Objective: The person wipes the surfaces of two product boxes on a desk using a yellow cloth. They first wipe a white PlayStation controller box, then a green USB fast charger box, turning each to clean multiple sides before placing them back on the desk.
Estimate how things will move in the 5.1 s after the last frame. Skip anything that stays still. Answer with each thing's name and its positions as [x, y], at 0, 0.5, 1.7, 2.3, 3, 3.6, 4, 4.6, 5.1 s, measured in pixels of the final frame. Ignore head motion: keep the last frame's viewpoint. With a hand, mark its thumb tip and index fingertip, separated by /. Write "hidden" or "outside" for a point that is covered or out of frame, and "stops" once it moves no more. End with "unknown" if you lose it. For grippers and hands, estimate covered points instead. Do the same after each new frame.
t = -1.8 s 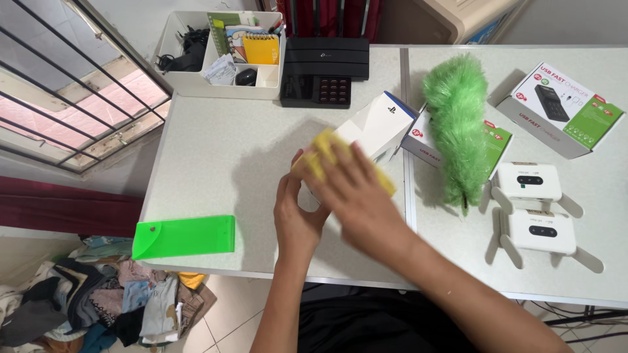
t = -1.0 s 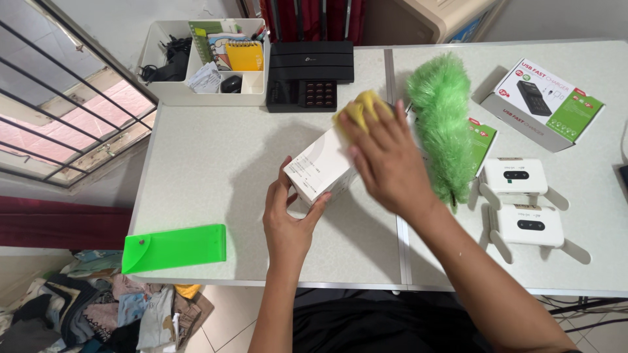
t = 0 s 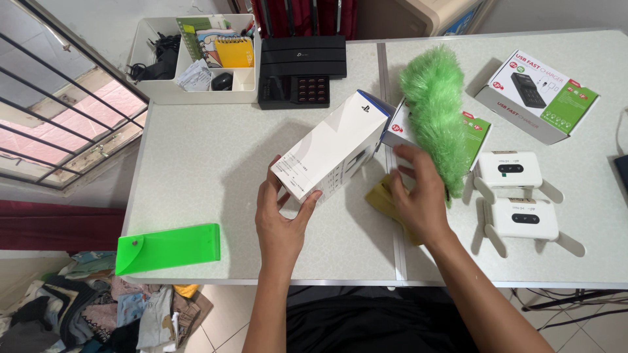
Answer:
white PlayStation controller box: [331, 148] [325, 149] [313, 151] [314, 152] [314, 156] [338, 141] [350, 139] [345, 153] [341, 151]
yellow cloth: [391, 204] [391, 204] [391, 204] [391, 204] [391, 204] [393, 196] [402, 192] [379, 103] [325, 131]
left hand: [319, 195]/[280, 158] [310, 194]/[275, 160] [295, 191]/[275, 171] [297, 193]/[275, 172] [296, 185]/[249, 158] [362, 151]/[328, 113] [371, 145]/[353, 107] [339, 185]/[285, 138] [334, 183]/[297, 152]
right hand: [395, 172]/[398, 150] [383, 143]/[386, 132] [372, 147]/[373, 130] [379, 146]/[376, 133] [367, 170]/[370, 138] [391, 214]/[389, 186] [410, 219]/[402, 186] [381, 141]/[383, 86] [320, 187]/[315, 131]

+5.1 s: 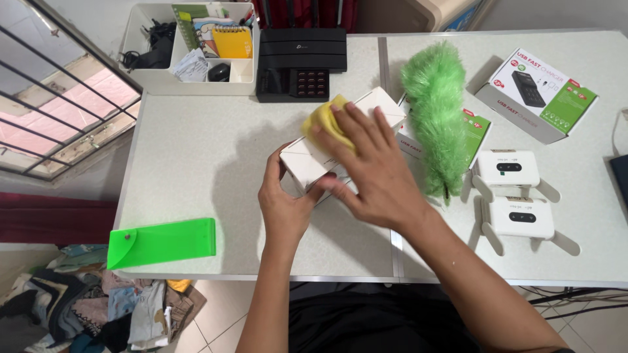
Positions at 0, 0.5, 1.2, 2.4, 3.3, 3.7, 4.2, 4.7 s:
white PlayStation controller box: [341, 147] [348, 139] [341, 144] [350, 136] [336, 148] [342, 147] [337, 151] [350, 139]
yellow cloth: [330, 126] [297, 152] [336, 121] [320, 132] [360, 119] [345, 134] [359, 113] [302, 151]
left hand: [333, 180]/[296, 147] [322, 174]/[292, 147] [331, 179]/[295, 146] [328, 181]/[297, 152] [334, 183]/[299, 152] [329, 185]/[297, 150] [331, 182]/[296, 152] [324, 188]/[287, 152]
right hand: [320, 183]/[316, 125] [293, 203]/[284, 155] [323, 160]/[322, 116] [307, 177]/[301, 135] [346, 163]/[344, 115] [353, 179]/[329, 133] [386, 151]/[347, 104] [332, 192]/[282, 156]

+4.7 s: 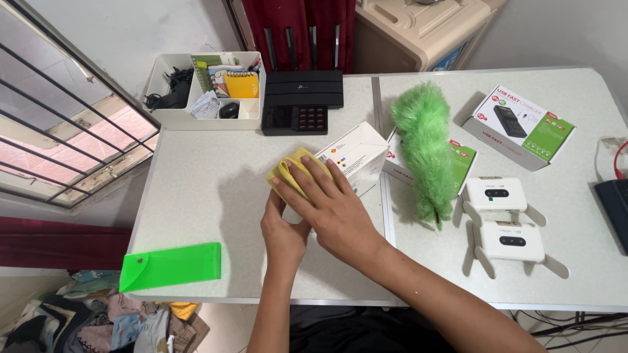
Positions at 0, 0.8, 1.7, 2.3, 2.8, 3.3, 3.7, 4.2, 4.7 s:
white PlayStation controller box: [341, 164] [340, 166] [330, 174] [335, 173] [336, 171] [326, 174] [339, 168] [327, 175] [343, 165]
yellow cloth: [292, 175] [292, 179] [351, 136] [312, 159] [315, 157] [337, 138] [313, 153] [338, 135] [292, 175]
left hand: [318, 209]/[285, 176] [324, 207]/[283, 177] [325, 202]/[269, 171] [319, 205]/[272, 170] [321, 205]/[273, 169] [324, 204]/[272, 169] [320, 206]/[274, 169] [323, 206]/[271, 170] [317, 204]/[286, 173]
right hand: [324, 211]/[278, 179] [283, 219]/[270, 181] [341, 163]/[339, 131] [311, 188]/[304, 156] [309, 187]/[305, 153] [336, 163]/[330, 133] [309, 183]/[304, 150] [337, 160]/[333, 129] [291, 210]/[284, 177]

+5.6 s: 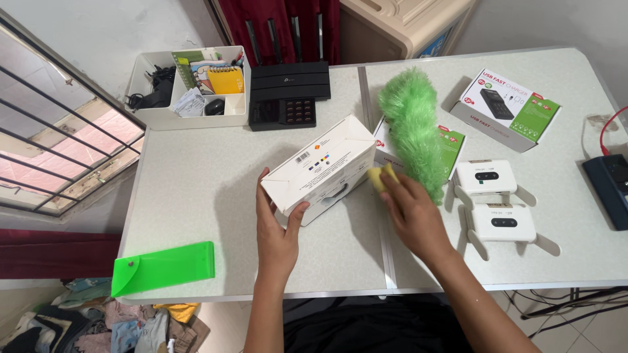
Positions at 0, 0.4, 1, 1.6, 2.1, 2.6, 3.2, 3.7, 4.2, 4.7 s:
white PlayStation controller box: [319, 170] [316, 185] [328, 207] [265, 177] [230, 162] [186, 151] [151, 113] [146, 108] [142, 106] [146, 125]
yellow cloth: [383, 179] [397, 207] stops
left hand: [309, 202]/[267, 169] [297, 222]/[264, 187] [291, 252]/[280, 210] [239, 232]/[218, 197] [224, 210]/[185, 182] [187, 196]/[150, 173] [164, 162]/[120, 140] [151, 145]/[133, 121] [151, 147]/[125, 120] [142, 169]/[98, 142]
right hand: [382, 198]/[382, 174] [397, 183]/[385, 181] [378, 182]/[381, 173] [315, 210]/[316, 153] [275, 185]/[290, 122] [232, 174]/[222, 119] [195, 138]/[185, 85] [186, 132]/[176, 79] [181, 130]/[174, 73] [191, 129]/[193, 99]

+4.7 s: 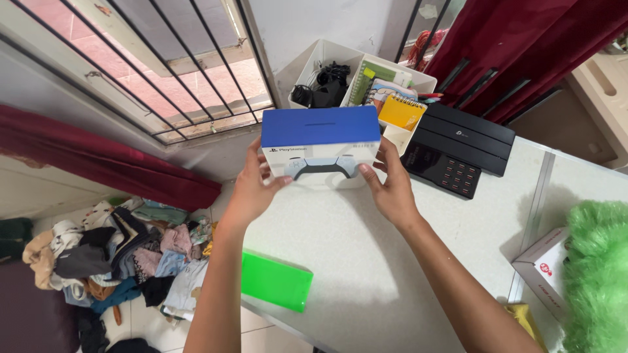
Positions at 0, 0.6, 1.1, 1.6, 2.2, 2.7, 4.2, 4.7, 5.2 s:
white PlayStation controller box: [321, 148] [306, 179] [307, 183] [305, 165] [308, 161] stops
yellow cloth: [523, 322] [523, 322] [523, 322] [523, 322] [523, 322] [523, 322] [601, 350] outside outside
fluffy green duster: [599, 277] [599, 277] [599, 277] [599, 277] [599, 277] [599, 277] [599, 277] outside [627, 281]
green and white USB charger box: [574, 282] [574, 282] [574, 282] [574, 282] [574, 282] [574, 282] [574, 282] [569, 266] [508, 233]
left hand: [289, 179]/[262, 137] [285, 205]/[275, 206] [288, 218]/[259, 171] [295, 202]/[263, 168] [283, 198]/[260, 158] [304, 230]/[300, 206] [563, 341]/[583, 324] [593, 333]/[616, 315] [535, 294]/[545, 271]
right hand: [359, 166]/[373, 136] [337, 165]/[338, 140] [343, 209]/[343, 180] [343, 178]/[341, 157] [342, 174]/[344, 156] [372, 219]/[364, 203] [622, 349]/outside outside outside

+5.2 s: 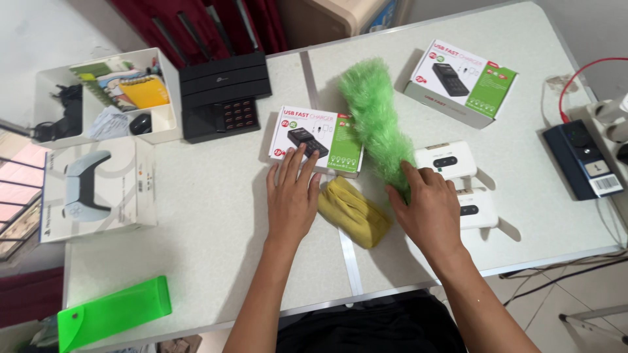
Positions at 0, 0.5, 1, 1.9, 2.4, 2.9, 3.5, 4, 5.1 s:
yellow cloth: [353, 212] [314, 221] [302, 200] [232, 226] [220, 197] [220, 243] [212, 217] [234, 205] [215, 213]
fluffy green duster: [378, 126] [362, 145] stops
green and white USB charger box: [317, 141] [290, 155] [279, 185] [294, 186] stops
left hand: [317, 177]/[315, 155] [286, 202]/[286, 174] [274, 223]/[275, 202] [282, 246]/[210, 202] [284, 247]/[202, 204] stops
right hand: [391, 188]/[404, 161] [336, 241]/[325, 207] [325, 204]/[332, 177] [271, 238]/[255, 208] [242, 205]/[233, 171] [261, 249]/[244, 220] [244, 224]/[223, 199] [253, 213]/[246, 182] [237, 226]/[220, 195]

